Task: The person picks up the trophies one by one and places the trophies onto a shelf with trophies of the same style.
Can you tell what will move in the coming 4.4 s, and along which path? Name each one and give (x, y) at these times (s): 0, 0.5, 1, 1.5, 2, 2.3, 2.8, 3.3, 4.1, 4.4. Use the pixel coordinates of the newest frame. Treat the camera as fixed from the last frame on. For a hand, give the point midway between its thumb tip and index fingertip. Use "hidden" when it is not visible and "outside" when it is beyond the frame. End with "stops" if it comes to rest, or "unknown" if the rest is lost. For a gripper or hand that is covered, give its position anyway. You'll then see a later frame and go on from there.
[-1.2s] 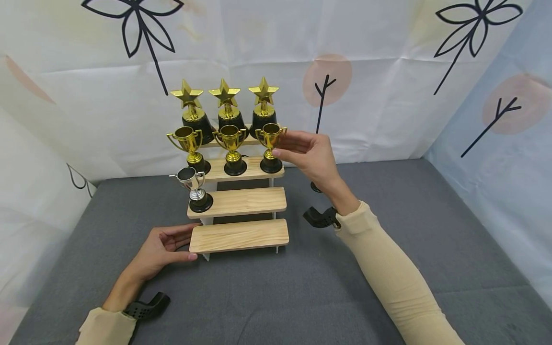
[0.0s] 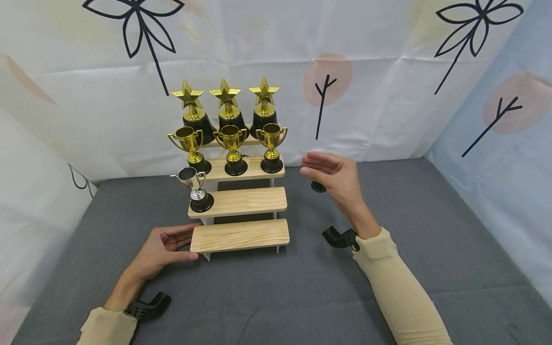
right hand: (305, 163) (316, 158) (331, 152) (336, 152) (336, 155) (335, 157) (330, 163) (326, 165) stops

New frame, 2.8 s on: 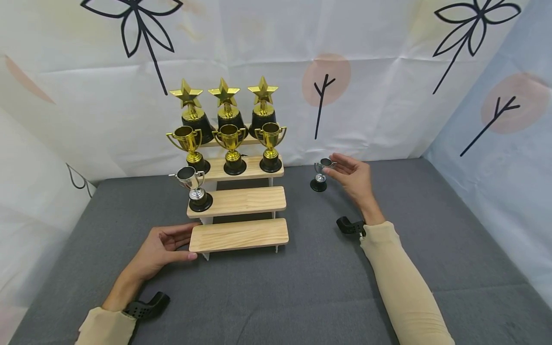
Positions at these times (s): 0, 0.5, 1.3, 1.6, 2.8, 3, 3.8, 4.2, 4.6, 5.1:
small silver cup trophy with black base: (321, 175) (321, 175) (321, 175) (321, 176) (321, 167) (321, 164) (320, 162) (319, 162) (315, 163) (307, 168)
right hand: (329, 162) (325, 164) (322, 165) (322, 166) (323, 156) (324, 154) (323, 152) (323, 151) (319, 154) (311, 159)

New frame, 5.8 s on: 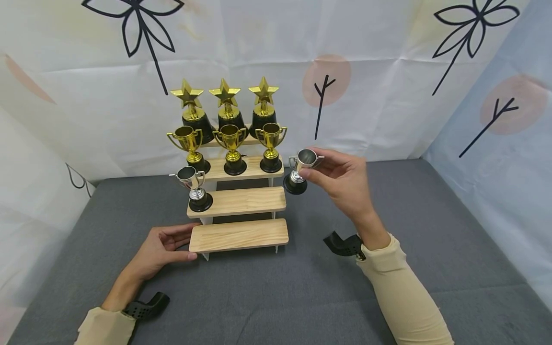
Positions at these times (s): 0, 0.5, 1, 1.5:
small silver cup trophy with black base: (299, 172) (288, 177) (270, 178) (251, 181)
right hand: (303, 164) (290, 168) (271, 168) (252, 169)

